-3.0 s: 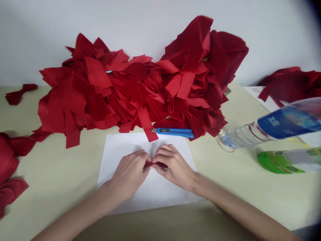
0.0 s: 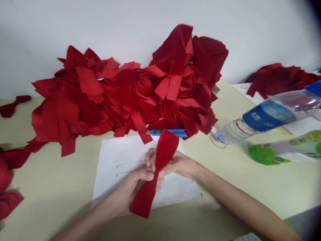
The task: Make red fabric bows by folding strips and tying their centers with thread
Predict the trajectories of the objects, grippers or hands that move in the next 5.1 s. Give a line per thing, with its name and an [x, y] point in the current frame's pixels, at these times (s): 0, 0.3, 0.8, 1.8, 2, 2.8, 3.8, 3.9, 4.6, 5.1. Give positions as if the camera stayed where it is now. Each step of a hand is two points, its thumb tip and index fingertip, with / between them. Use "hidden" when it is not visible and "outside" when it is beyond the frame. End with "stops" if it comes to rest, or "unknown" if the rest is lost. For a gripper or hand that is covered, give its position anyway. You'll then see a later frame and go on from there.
red fabric bow: [156, 174] [148, 162] [150, 166] [146, 164] [146, 164] [145, 164] [147, 165] [147, 165] [150, 163] [150, 164]
left hand: [153, 176]/[150, 174] [142, 165]/[144, 169] [143, 167]/[147, 172] [158, 208]/[162, 218] unknown
right hand: [158, 177]/[155, 171] [175, 143]/[170, 143] [157, 166]/[152, 161] [152, 163]/[148, 166] [153, 162]/[149, 165] [151, 162]/[147, 166] [150, 163]/[147, 165] [150, 163]/[147, 166] [193, 140]/[188, 139] [182, 148]/[175, 146]

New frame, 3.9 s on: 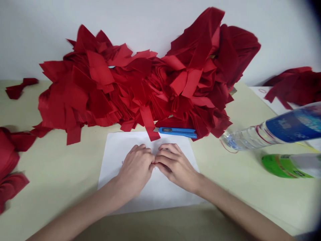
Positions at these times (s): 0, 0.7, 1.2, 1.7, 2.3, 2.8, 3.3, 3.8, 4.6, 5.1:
red fabric bow: [154, 163] [157, 162] [157, 162] [156, 162] [155, 163] [154, 164] [154, 164] [160, 162] [163, 163] [159, 157]
left hand: [150, 160]/[150, 171] [150, 161]/[153, 168] [152, 165]/[153, 169] [152, 165]/[154, 169] [149, 164]/[151, 169] [151, 162]/[151, 168] [151, 162]/[151, 169] [153, 162]/[157, 169] [157, 163]/[157, 169] [157, 158]/[156, 160]
right hand: [158, 163]/[154, 165] [210, 144]/[204, 142] [194, 151]/[186, 148] [201, 152]/[194, 149] [156, 165]/[155, 165] [158, 163]/[154, 165] [159, 163]/[154, 165] [177, 147]/[172, 147] [231, 151]/[228, 146] [220, 145]/[218, 147]

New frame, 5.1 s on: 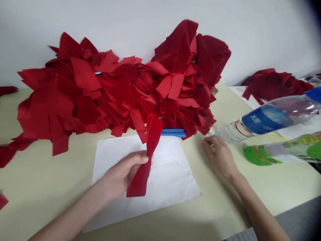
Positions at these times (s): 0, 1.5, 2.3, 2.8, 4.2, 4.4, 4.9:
red fabric bow: [149, 158] [151, 157] [152, 158] [154, 158] [172, 213] [159, 210] [156, 166]
clear water bottle with blue label: [262, 120] [244, 126] [248, 126] [251, 126] [257, 130] stops
left hand: [147, 159]/[146, 161] [154, 157]/[153, 163] [156, 159]/[155, 163] [158, 160]/[161, 155] [169, 218]/[167, 219] [164, 200]/[161, 207] [158, 166]/[157, 173]
right hand: [206, 141]/[205, 143] [154, 152]/[157, 159] [157, 155]/[158, 161] [158, 157]/[159, 161] [167, 198]/[165, 197] [162, 194]/[166, 198] [166, 168]/[165, 177]

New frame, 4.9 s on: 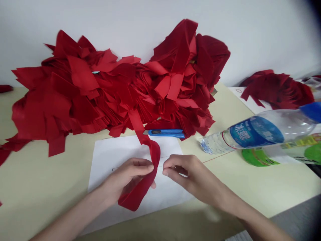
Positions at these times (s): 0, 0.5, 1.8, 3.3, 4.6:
red fabric bow: [154, 167] [150, 195] [155, 172] [155, 165] [155, 163]
clear water bottle with blue label: [254, 132] [254, 134] [249, 144] [246, 147] [246, 150]
left hand: [156, 167]/[155, 175] [159, 184]/[155, 189] [157, 169]/[157, 174] [155, 161]/[155, 166] [157, 161]/[159, 169]
right hand: [164, 170]/[163, 179] [163, 183]/[161, 186] [162, 185]/[159, 196] [166, 160]/[165, 167] [155, 162]/[161, 165]

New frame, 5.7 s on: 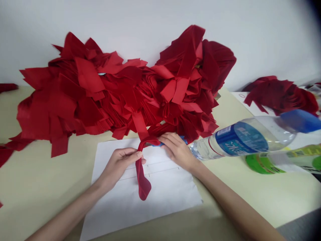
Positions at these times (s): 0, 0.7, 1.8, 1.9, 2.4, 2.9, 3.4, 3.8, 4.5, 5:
red fabric bow: [139, 157] [137, 157] [139, 156] [142, 159] [148, 164] [149, 165] [151, 167] [147, 160] [152, 163] [150, 162]
blue utility knife: [170, 140] [162, 152] [167, 146] [182, 151] stops
left hand: [143, 151]/[145, 159] [142, 151]/[143, 161] [140, 148]/[144, 158] [143, 151]/[147, 161] [151, 160]/[153, 165] [151, 163]/[155, 162] [153, 166]/[153, 165] [149, 161]/[149, 159] [151, 160]/[155, 159] [154, 165]/[153, 163]
right hand: [163, 145]/[156, 139] [158, 156]/[156, 152] [158, 154]/[159, 147] [154, 162]/[154, 157] [153, 159]/[154, 171] [155, 158]/[156, 167] [154, 157]/[157, 168] [156, 156]/[157, 164] stops

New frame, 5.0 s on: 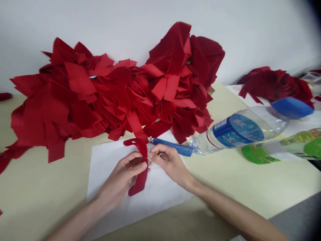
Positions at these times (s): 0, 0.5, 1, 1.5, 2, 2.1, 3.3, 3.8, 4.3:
red fabric bow: [145, 159] [146, 159] [144, 159] [145, 160] [143, 159] [149, 162] [146, 157] [147, 163] [146, 171]
left hand: [149, 162]/[148, 160] [145, 158]/[145, 155] [147, 159]/[144, 155] [146, 158]/[147, 158] [145, 161]/[146, 159] [147, 166]/[147, 163] [121, 162]/[122, 157] [118, 168]/[120, 163] [116, 170]/[117, 170]
right hand: [148, 153]/[150, 160] [149, 154]/[150, 160] [147, 155]/[149, 161] [147, 157]/[151, 165] [161, 177]/[151, 160] [172, 163]/[155, 151] [165, 150]/[168, 149] [167, 153]/[169, 151] [169, 150]/[172, 160]

